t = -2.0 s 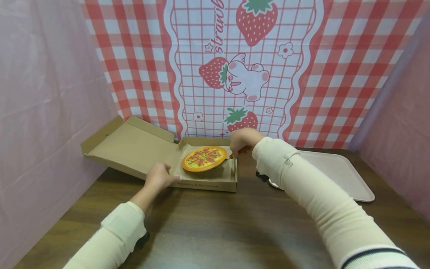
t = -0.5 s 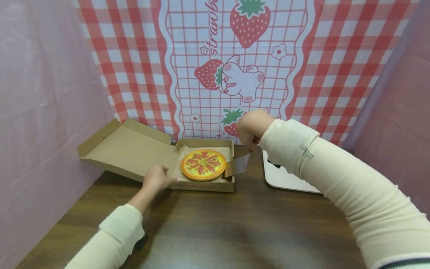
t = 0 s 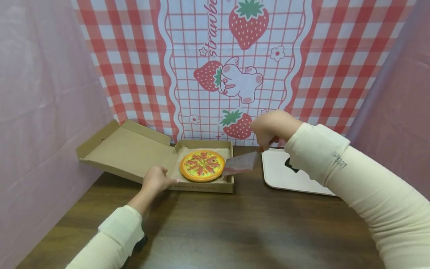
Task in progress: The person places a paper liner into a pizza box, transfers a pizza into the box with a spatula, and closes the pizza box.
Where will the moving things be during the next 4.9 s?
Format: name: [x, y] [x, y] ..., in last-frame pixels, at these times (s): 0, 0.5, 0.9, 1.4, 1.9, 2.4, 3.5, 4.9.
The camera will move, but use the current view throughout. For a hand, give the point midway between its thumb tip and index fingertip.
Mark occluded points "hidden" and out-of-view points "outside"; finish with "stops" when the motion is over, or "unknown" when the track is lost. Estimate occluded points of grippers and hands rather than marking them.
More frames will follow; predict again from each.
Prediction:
metal spatula with wooden handle: [253, 157] [268, 166] [267, 173] [260, 179] [261, 183] [270, 176] [306, 175] hidden
right hand: [271, 144] [288, 162] [287, 176] [280, 190] [274, 193] [278, 189] [306, 189] unknown

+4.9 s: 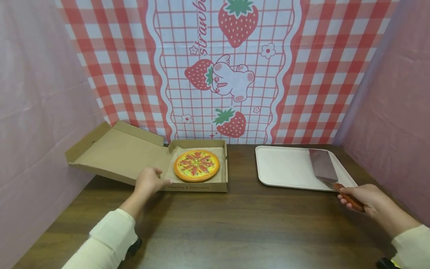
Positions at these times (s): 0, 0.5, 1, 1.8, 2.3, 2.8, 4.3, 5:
left hand: [171, 177] [171, 177] [171, 177] [171, 177] [168, 176] [165, 175] [133, 178] [105, 171]

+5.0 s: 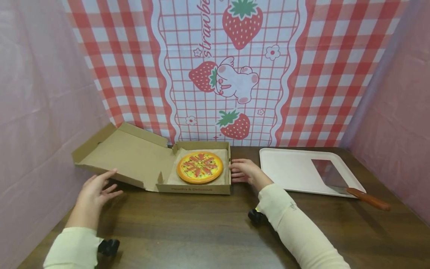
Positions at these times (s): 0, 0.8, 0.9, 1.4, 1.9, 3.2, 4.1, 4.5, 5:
toy pizza: [200, 167] [200, 167] [200, 168] [201, 172] [204, 175] [211, 185] stops
cardboard pizza box: [165, 165] [165, 165] [165, 165] [167, 165] [171, 165] [180, 168] [185, 168] stops
left hand: [110, 171] [113, 173] [113, 173] [114, 170] [118, 166] [136, 159] [144, 155] [145, 154] [143, 151]
right hand: [234, 164] [233, 167] [234, 168] [235, 173] [238, 179] [244, 198] [242, 206] [253, 194] [260, 170]

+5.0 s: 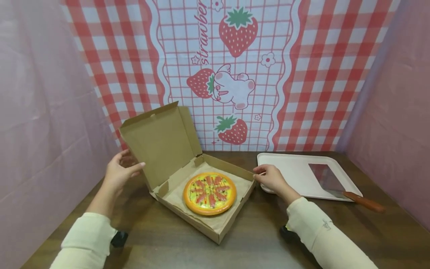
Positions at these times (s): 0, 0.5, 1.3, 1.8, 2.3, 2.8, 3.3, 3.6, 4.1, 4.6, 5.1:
toy pizza: [210, 193] [210, 193] [211, 196] [213, 198] stops
cardboard pizza box: [183, 173] [186, 172] [191, 173] [197, 173] [203, 174] [206, 173] [209, 173] stops
left hand: [142, 156] [144, 155] [152, 151] [160, 147] [167, 145] [172, 142] [176, 141] [177, 141] [181, 141] [181, 144] [181, 148]
right hand: [258, 174] [257, 177] [262, 188] [266, 193] [269, 198] [269, 202] [266, 208] [264, 211] [262, 214] [260, 192] [253, 149]

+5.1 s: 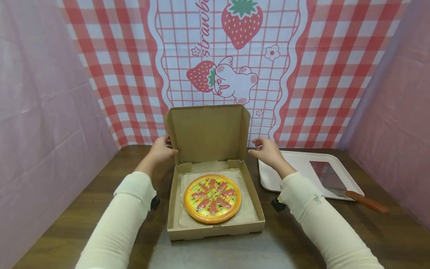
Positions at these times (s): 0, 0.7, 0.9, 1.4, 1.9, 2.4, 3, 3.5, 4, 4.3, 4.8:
toy pizza: [213, 198] [212, 198] [212, 198] [214, 193] stops
cardboard pizza box: [211, 171] [210, 170] [210, 168] [213, 162] [216, 160] [216, 161] [216, 166] [216, 170] [217, 170] [217, 173] [217, 177]
left hand: [180, 144] [179, 144] [179, 142] [179, 136] [185, 133] [187, 134] [188, 143] [186, 149] [186, 150] [186, 151] [186, 154]
right hand: [254, 147] [248, 146] [249, 144] [254, 138] [253, 136] [253, 138] [254, 146] [258, 154] [258, 152] [259, 155] [260, 156]

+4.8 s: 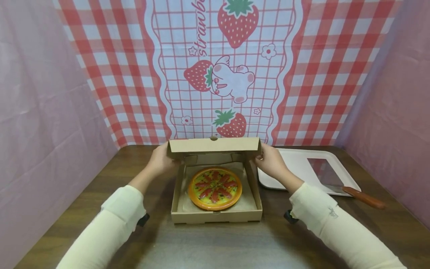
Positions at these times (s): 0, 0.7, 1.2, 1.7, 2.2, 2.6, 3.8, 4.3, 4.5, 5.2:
cardboard pizza box: [216, 176] [216, 176] [216, 177] [216, 183] [216, 184] stops
left hand: [185, 153] [177, 142] [179, 146] [181, 158] [183, 176] [185, 186] [185, 198] [193, 193] [194, 196] [195, 203]
right hand: [258, 155] [261, 155] [262, 141] [258, 158] [259, 175] [258, 186] [260, 197] [252, 191] [254, 193] [255, 199]

